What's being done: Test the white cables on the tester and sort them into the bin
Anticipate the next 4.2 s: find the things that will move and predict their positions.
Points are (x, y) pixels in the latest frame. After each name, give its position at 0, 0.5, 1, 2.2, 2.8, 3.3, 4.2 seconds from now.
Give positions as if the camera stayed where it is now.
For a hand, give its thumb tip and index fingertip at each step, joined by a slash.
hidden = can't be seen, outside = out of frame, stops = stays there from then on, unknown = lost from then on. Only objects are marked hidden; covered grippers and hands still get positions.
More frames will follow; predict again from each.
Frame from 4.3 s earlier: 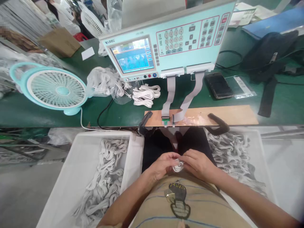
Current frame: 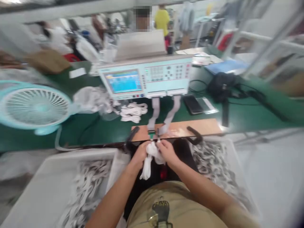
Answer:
coiled white cable: (151, 152) (165, 164) (174, 168) (164, 173) (162, 153) stops
coiled white cable: (146, 168) (162, 178) hidden (158, 183) (154, 167) (146, 165) (152, 165)
left hand: (156, 145)/(156, 145) (165, 151)/(165, 155) unknown
right hand: (158, 145)/(160, 150) (212, 165)/(217, 168) (171, 165)/(171, 169) (168, 169)/(164, 168) (160, 144)/(160, 148) (159, 141)/(159, 145) (158, 141)/(157, 142)

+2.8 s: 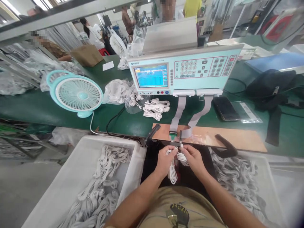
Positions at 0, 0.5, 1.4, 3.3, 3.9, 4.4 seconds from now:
coiled white cable: (172, 171) (164, 167) (169, 169) (184, 173) (181, 164) (180, 161)
left hand: (178, 149)/(176, 151) (174, 146)/(175, 151) (173, 144)/(175, 149) (184, 171)/(184, 163) (180, 165)/(181, 166) (176, 154)/(178, 152)
right hand: (182, 148)/(180, 152) (180, 145)/(179, 148) (180, 145)/(177, 145) (186, 170)/(186, 171) (188, 160)/(187, 161) (181, 148)/(181, 149)

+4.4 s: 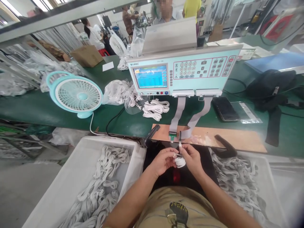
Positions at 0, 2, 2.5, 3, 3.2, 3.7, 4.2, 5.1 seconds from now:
coiled white cable: (180, 161) hidden hidden (175, 155) (175, 155) (179, 160) (202, 175) hidden
coiled white cable: hidden hidden hidden (101, 191) (87, 189) (173, 162) (187, 182) (185, 179)
coiled white cable: hidden hidden hidden hidden (84, 197) (158, 170) (170, 185) (164, 188)
left hand: (175, 155)/(178, 153) (109, 170)/(108, 171) (119, 192)/(118, 194) (111, 189)/(110, 187) (84, 177)/(89, 173) (171, 147)/(173, 147) (182, 163)/(181, 164) (177, 171)/(180, 165)

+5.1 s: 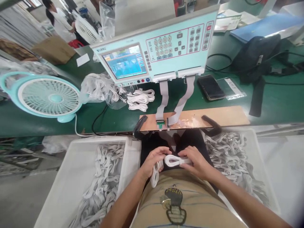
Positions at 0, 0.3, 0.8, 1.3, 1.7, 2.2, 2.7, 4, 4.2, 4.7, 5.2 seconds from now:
coiled white cable: (176, 161) (170, 169) (171, 156) (169, 155) (170, 156) (172, 155) (171, 148) (163, 143) (164, 142) (166, 142) (167, 142)
coiled white cable: (156, 174) (159, 175) (162, 176) (159, 174) (162, 173) (161, 173) (156, 162) (154, 155) (158, 155) (155, 155) (158, 156)
left hand: (167, 156)/(170, 151) (174, 159)/(178, 152) (173, 158)/(171, 145) (172, 159)/(172, 152) (169, 153)/(169, 153) (169, 151)/(167, 155) (169, 140)/(170, 142) (159, 134)/(162, 139) (160, 133)/(163, 138) (161, 131)/(163, 138) (161, 130)/(162, 136)
right hand: (182, 163)/(179, 158) (178, 164)/(173, 165) (175, 154)/(176, 155) (176, 157)/(172, 153) (174, 159)/(172, 156) (176, 149)/(174, 149) (171, 137)/(170, 139) (166, 132)/(168, 137) (166, 131)/(167, 136) stops

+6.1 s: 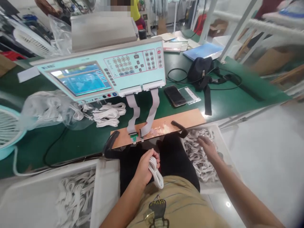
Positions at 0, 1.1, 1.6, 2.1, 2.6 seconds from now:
coiled white cable: (156, 173) (152, 168) (150, 171) (146, 161) (144, 155)
left hand: (155, 149)/(155, 155) (152, 165)/(150, 161) (147, 164)/(147, 168) (141, 157)/(141, 156) (138, 150)/(141, 153)

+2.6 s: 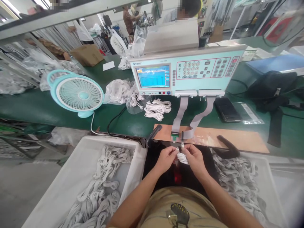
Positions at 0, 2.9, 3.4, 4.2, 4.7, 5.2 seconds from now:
coiled white cable: (182, 158) (181, 156) (183, 156) (272, 167) hidden hidden
coiled white cable: hidden (111, 176) (171, 144) (182, 169) (196, 167) (201, 178)
coiled white cable: hidden (108, 199) (166, 168) (173, 191) (182, 190) (171, 186)
left hand: (178, 150)/(179, 155) (116, 179)/(114, 179) (176, 150)/(176, 147) (189, 175)/(184, 171) (200, 180)/(197, 174) (188, 175)/(189, 168)
right hand: (182, 148)/(183, 151) (180, 146)/(179, 147) (183, 146)/(182, 150) (277, 167)/(271, 170) (216, 174)/(210, 172) (198, 182)/(198, 175)

